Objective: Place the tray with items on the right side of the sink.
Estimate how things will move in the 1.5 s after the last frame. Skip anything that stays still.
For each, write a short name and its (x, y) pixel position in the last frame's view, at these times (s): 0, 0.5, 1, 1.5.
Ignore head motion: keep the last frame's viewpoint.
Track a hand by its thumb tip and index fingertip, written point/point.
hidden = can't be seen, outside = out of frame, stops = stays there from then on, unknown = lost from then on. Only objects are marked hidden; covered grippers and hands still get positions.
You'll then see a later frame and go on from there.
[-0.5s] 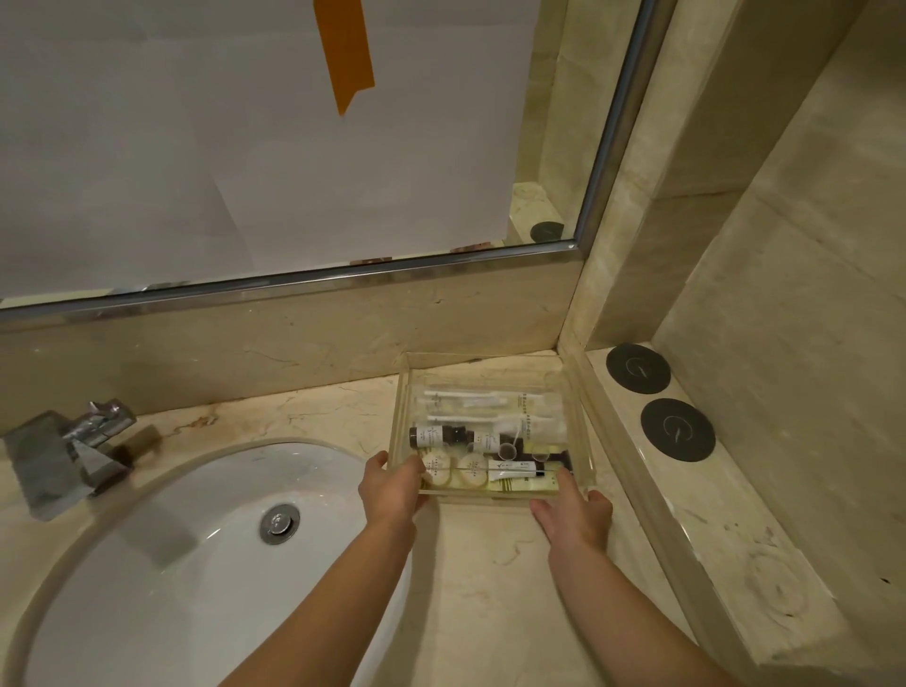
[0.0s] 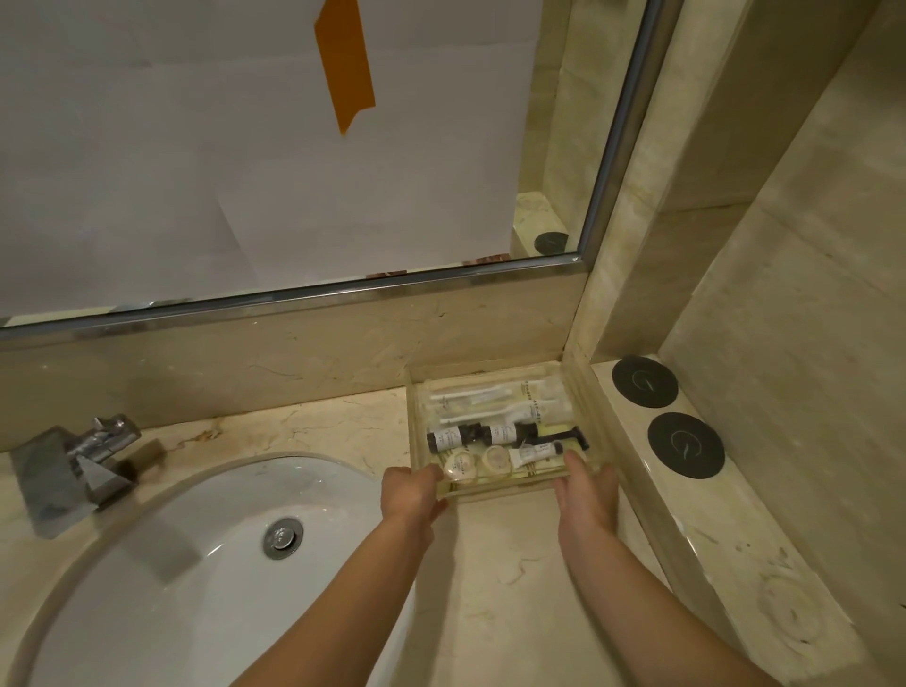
left hand: (439, 474)/(418, 470) (453, 458)/(430, 464) (466, 456)/(428, 456) (448, 474)/(429, 464)
right hand: (554, 448)/(575, 455) (555, 442)/(572, 430) (559, 445)/(587, 441) (545, 443)/(585, 438)

